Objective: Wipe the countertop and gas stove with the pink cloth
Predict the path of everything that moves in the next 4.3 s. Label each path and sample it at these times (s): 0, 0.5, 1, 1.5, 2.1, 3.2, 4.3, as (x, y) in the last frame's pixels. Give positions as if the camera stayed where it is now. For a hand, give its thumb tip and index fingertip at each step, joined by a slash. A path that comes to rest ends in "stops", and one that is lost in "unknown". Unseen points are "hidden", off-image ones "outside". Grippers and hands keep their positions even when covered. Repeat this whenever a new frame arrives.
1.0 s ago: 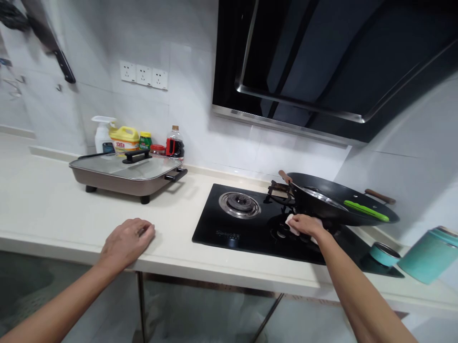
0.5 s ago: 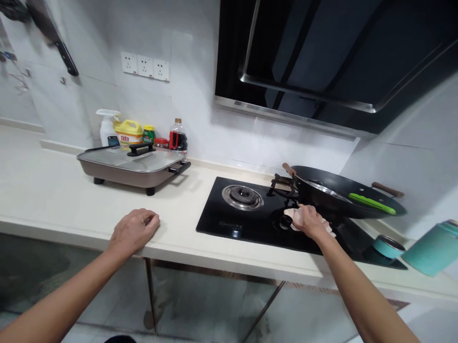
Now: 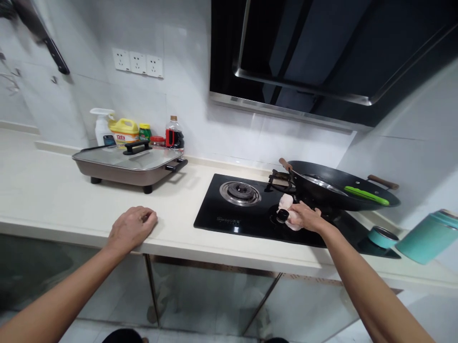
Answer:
pink cloth: (290, 212) (289, 213) (279, 201) (252, 205) (231, 212) (250, 204) (320, 231)
right hand: (289, 220)/(286, 215) (292, 224)/(287, 214) (285, 214)/(279, 201) (246, 216)/(249, 210) (226, 214)/(232, 204) (247, 208)/(252, 203) (323, 226)/(320, 220)

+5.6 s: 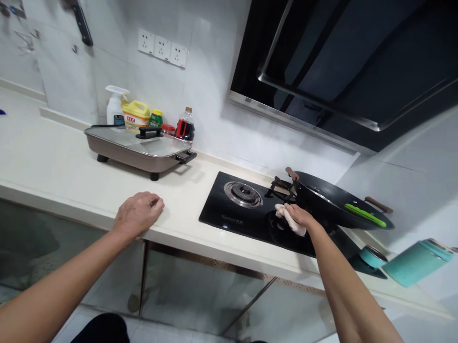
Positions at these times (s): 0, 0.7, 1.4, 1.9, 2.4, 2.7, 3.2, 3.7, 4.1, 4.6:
pink cloth: (290, 219) (293, 226) (275, 233) (260, 239) (194, 234) (255, 246) (323, 265) (236, 242) (190, 242) (246, 222)
right hand: (284, 204)/(286, 208) (290, 228)/(295, 217) unknown

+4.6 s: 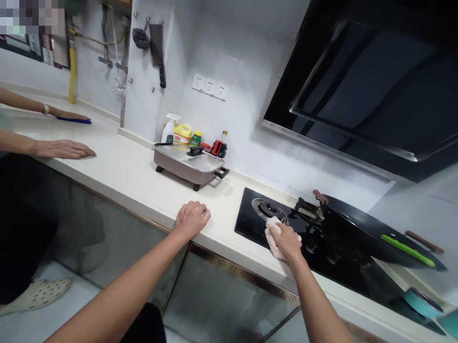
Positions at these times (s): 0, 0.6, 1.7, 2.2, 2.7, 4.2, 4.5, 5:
pink cloth: (274, 237) (207, 234) (305, 259) (285, 243) (268, 237) (348, 315) (357, 317) (284, 269)
left hand: (205, 211)/(205, 215) (201, 206)/(201, 213) (201, 206)/(199, 212) (202, 206)/(200, 211) (203, 207)/(202, 213) (203, 205)/(199, 206) stops
right hand: (272, 227)/(276, 224) (205, 245)/(208, 226) (310, 259)/(309, 243) (308, 233)/(303, 225) (260, 235)/(268, 226) (363, 326)/(353, 319) (367, 333)/(363, 320) (290, 281)/(290, 266)

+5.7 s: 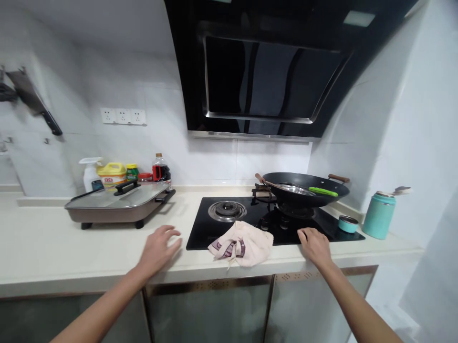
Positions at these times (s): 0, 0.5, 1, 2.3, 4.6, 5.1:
pink cloth: (242, 244) (247, 238) (232, 241) (120, 284) (126, 280) (220, 268)
left hand: (180, 238)/(182, 237) (289, 249)/(280, 237) (265, 248)/(256, 232) (131, 294)/(132, 261) (123, 300)/(133, 264) (230, 288)/(231, 256)

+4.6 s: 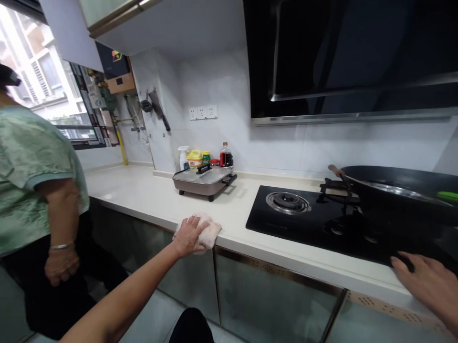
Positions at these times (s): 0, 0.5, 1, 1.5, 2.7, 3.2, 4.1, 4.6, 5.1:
pink cloth: (203, 233) (275, 252) (309, 269) (212, 234) (287, 264) (266, 252) (423, 293) (390, 270) (362, 251)
left hand: (201, 246)/(207, 224) (284, 274)/(288, 245) (315, 282)/(326, 262) (214, 249)/(219, 229) (303, 285)/(305, 255) (249, 220)/(247, 214) (249, 221)/(246, 221) stops

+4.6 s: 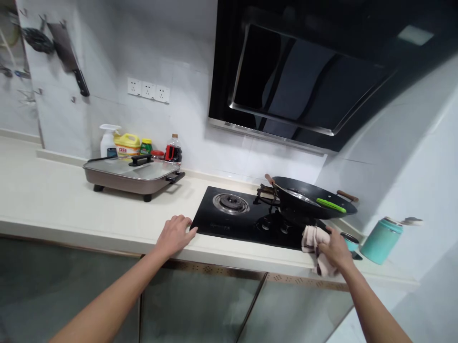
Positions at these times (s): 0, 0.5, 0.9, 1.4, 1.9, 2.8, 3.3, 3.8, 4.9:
pink cloth: (293, 255) (280, 244) (245, 235) (249, 217) (257, 218) (271, 220) (258, 209) (242, 217) (299, 244)

